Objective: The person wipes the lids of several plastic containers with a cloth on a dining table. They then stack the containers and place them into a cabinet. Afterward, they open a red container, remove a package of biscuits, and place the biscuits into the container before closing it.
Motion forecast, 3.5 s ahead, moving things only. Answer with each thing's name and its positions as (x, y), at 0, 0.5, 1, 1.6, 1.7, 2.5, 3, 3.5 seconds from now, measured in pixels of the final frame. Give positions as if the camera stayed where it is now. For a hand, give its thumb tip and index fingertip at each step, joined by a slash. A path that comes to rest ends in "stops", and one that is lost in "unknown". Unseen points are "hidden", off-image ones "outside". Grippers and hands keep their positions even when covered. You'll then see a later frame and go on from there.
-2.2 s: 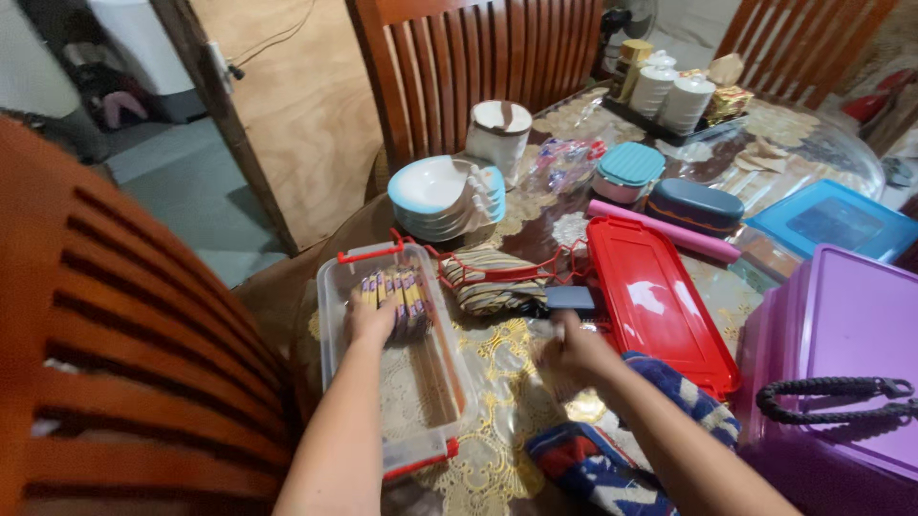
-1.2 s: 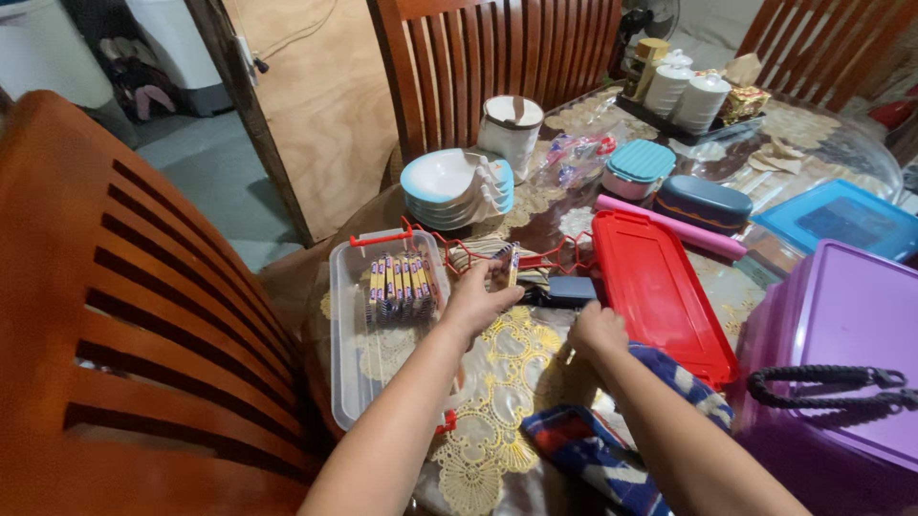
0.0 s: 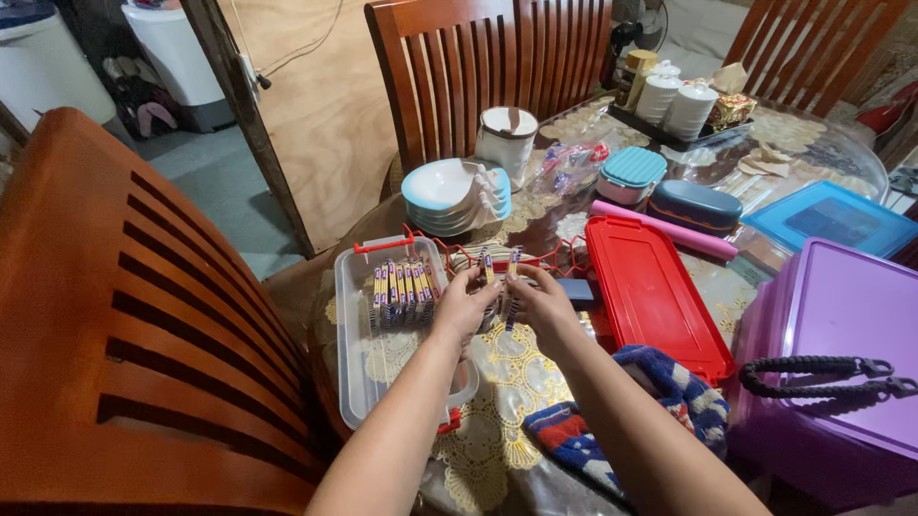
clear plastic container with red latches: (399, 337) (399, 337) (400, 331) (403, 335) (403, 336) (402, 326) (407, 338) (462, 321)
purple and yellow biscuit packet: (488, 269) (466, 249) (371, 258) (371, 266) (366, 271) (361, 272) (361, 272) hidden
purple and yellow biscuit packet: (512, 272) (474, 245) (378, 255) (378, 266) (373, 268) (369, 263) (369, 263) hidden
row of purple and yellow biscuit packets: (402, 287) (402, 287) (402, 287) (402, 287) (402, 287) (402, 287) (402, 287) (422, 300)
left hand: (499, 283)/(490, 271) (483, 265)/(465, 250) (388, 275)/(363, 255) (380, 284)/(366, 279) (376, 287)/(366, 275) (423, 308)/(412, 260) (370, 327)/(347, 277) (463, 374)/(454, 329)
right hand: (513, 277)/(511, 269) (502, 262)/(475, 267) (435, 331)/(434, 307) (438, 336)/(434, 319) (438, 336)/(435, 320) (437, 335)/(435, 316) (482, 364)/(463, 313) (558, 297)/(576, 271)

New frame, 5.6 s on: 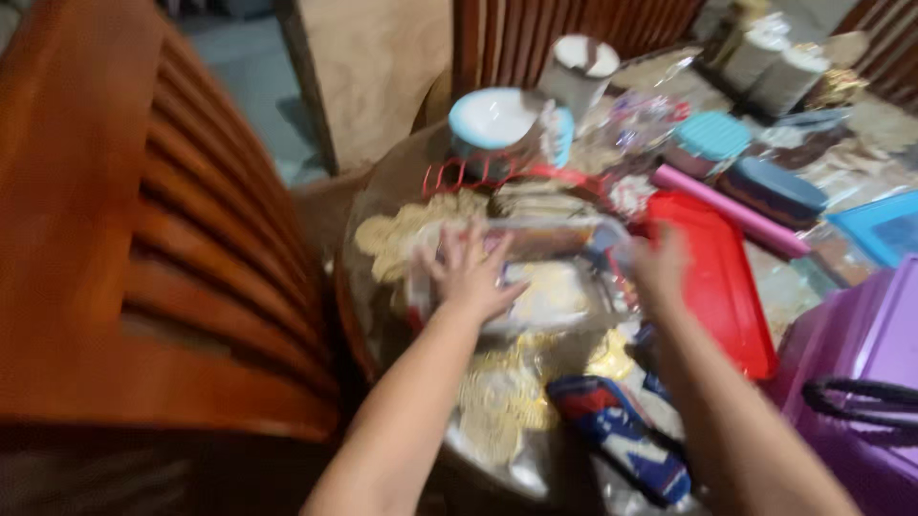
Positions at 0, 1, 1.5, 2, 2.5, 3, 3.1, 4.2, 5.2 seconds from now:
clear plastic container with red latches: (519, 280) (527, 281) (556, 302) (619, 413) (619, 413) (600, 389) (606, 392) (557, 387) (586, 385)
red Fiesta container lid: (710, 280) (758, 221) (849, 204) (560, 223) (562, 284) (529, 278) stops
left hand: (525, 288)/(507, 235) (522, 298)/(505, 253) (525, 276)/(503, 249) (452, 242)/(450, 226) (461, 282)/(437, 267) (422, 273)/(399, 250) (418, 278)/(401, 254) (426, 276)/(425, 275) (425, 276)/(408, 280)
right hand: (637, 253)/(654, 238) (700, 306)/(734, 303) (711, 287)/(754, 274) (593, 271)/(606, 259) (645, 325)/(673, 303) (614, 312)/(657, 286) (608, 312)/(648, 289) (669, 322)/(704, 309) (632, 295)/(659, 278)

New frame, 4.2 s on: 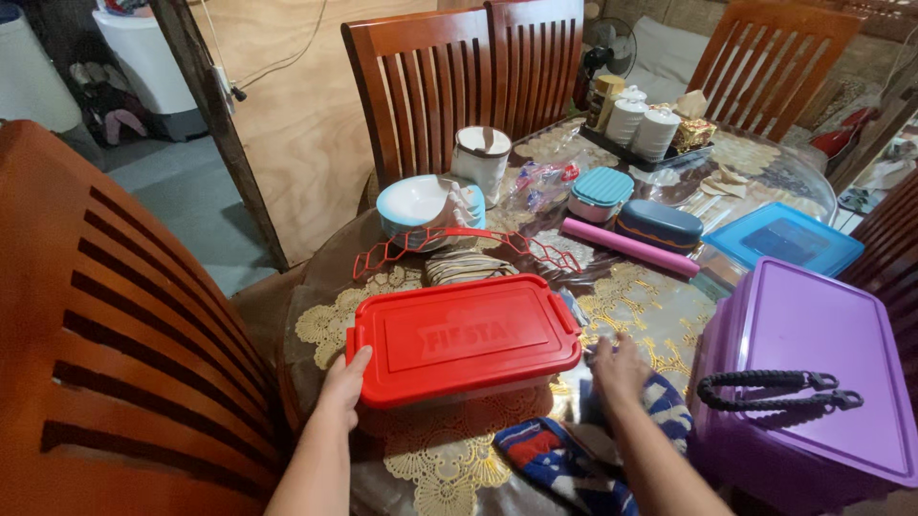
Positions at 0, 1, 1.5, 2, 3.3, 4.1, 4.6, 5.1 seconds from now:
clear plastic container with red latches: (462, 410) (466, 397) (461, 402) (474, 401) (477, 382) (459, 408) (435, 426) (410, 411)
left hand: (367, 346)/(368, 347) (366, 346)/(352, 354) (368, 345)/(351, 345) (396, 331)/(368, 324) (572, 374)/(568, 329) (540, 339)/(532, 320) (378, 340)/(346, 317) (352, 337)/(349, 348)
right hand: (589, 345)/(616, 328) (555, 328)/(574, 309) (554, 324)/(563, 308) (570, 322)/(572, 330) (555, 302)/(552, 316) (545, 307)/(575, 288) (382, 378)/(394, 319) (363, 407)/(356, 337)

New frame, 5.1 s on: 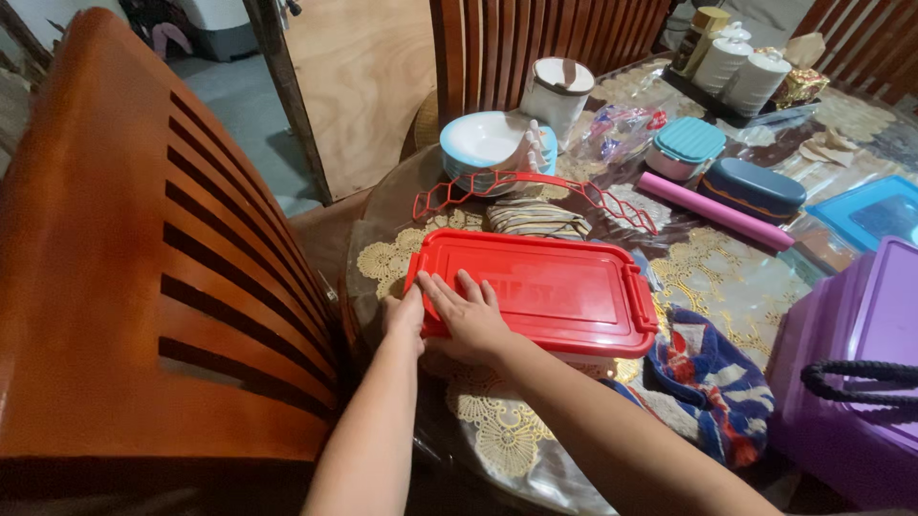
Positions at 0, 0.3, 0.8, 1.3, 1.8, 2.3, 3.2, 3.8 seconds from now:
red Fiesta container lid: (531, 292) (533, 292) (534, 291) (543, 292) (540, 289) (535, 287) (540, 299) (557, 298)
left hand: (417, 277)/(409, 288) (420, 277)/(393, 275) (421, 273)/(420, 262) (458, 249)/(433, 252) (473, 264)/(441, 252) (473, 260)/(419, 234) (445, 291)/(397, 301) (507, 350)/(519, 329)
right hand: (427, 347)/(424, 276) (428, 349)/(430, 280) (427, 346)/(426, 269) (444, 343)/(430, 298) (430, 342)/(424, 296) (433, 346)/(417, 305) (645, 325)/(680, 306) (603, 367)/(595, 335)

